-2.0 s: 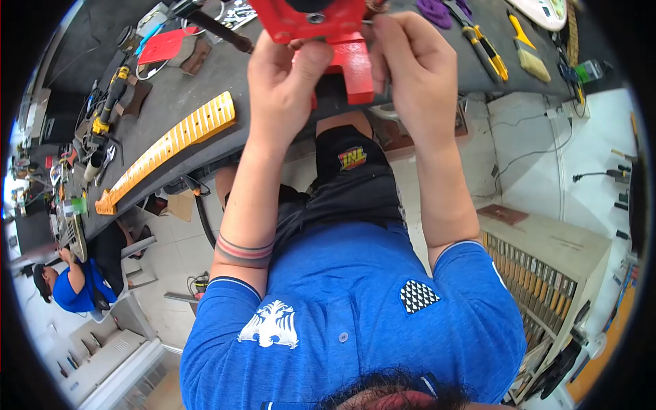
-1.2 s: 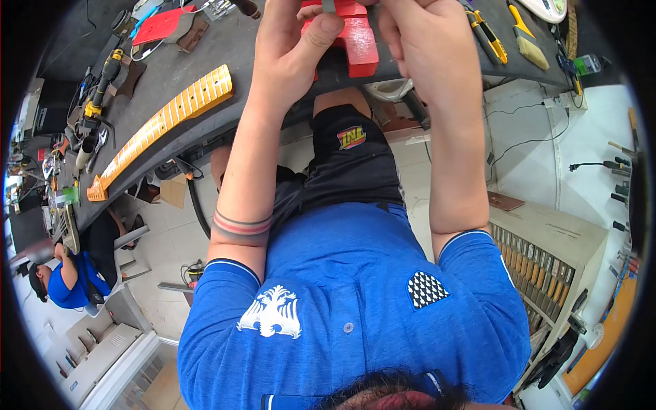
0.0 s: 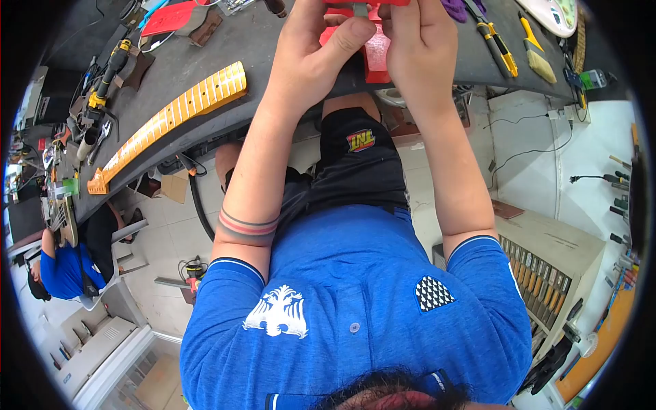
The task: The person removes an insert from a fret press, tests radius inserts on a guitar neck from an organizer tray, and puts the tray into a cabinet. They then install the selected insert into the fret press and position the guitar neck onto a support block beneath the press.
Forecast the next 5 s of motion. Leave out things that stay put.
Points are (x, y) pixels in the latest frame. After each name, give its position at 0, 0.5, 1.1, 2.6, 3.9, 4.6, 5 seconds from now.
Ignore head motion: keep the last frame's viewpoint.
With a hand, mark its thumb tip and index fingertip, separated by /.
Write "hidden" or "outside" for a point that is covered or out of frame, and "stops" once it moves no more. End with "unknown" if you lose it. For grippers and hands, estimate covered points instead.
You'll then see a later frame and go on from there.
maple guitar neck: (164, 119) (164, 119) (164, 119) (164, 119) (150, 137) (155, 130) (155, 130)
left hand: (364, 20)/outside (227, 88)/(233, 21) (45, 204)/(40, 190) (374, 33)/outside (101, 195)/(89, 165) (93, 164)/(92, 142) (165, 33)/outside
right hand: outside outside outside (418, 1)/(394, 6) (216, 150)/(187, 135) (239, 178)/(215, 176) (325, 191)/(305, 186)

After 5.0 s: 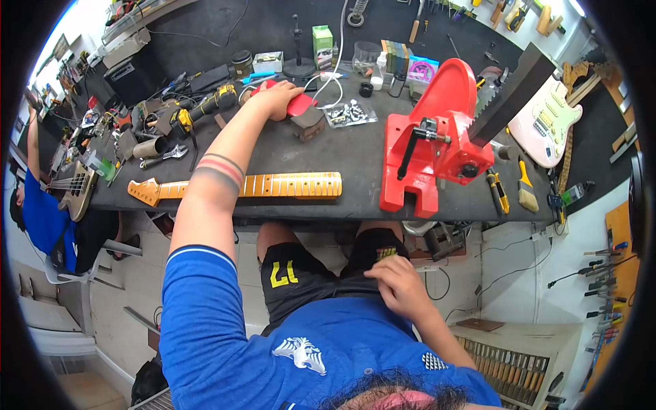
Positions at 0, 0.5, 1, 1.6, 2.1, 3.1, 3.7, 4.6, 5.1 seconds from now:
maple guitar neck: (244, 186) (244, 186) (244, 186) (213, 185) (338, 275) (370, 303) (383, 292) (390, 271) (415, 187)
red neck support block: (288, 98) (292, 139) (309, 255) (385, 276) (398, 304) (398, 290) (398, 293) (398, 288) (424, 211)
left hand: (277, 110)/(301, 90) (280, 177)/(288, 113) (193, 198)/(199, 155) (150, 191)/(151, 187) (251, 284)/(250, 278) (339, 303)/(357, 292) (375, 305)/(393, 275) (368, 292)/(376, 255) (394, 216)/(397, 173)
right hand: (381, 281)/(372, 274) (369, 224)/(338, 229) (344, 268)/(302, 248) (399, 294)/(386, 264) (397, 300)/(395, 281) (436, 280)/(427, 282) (425, 314)/(418, 275) (428, 296)/(428, 260) (451, 228)/(451, 184)

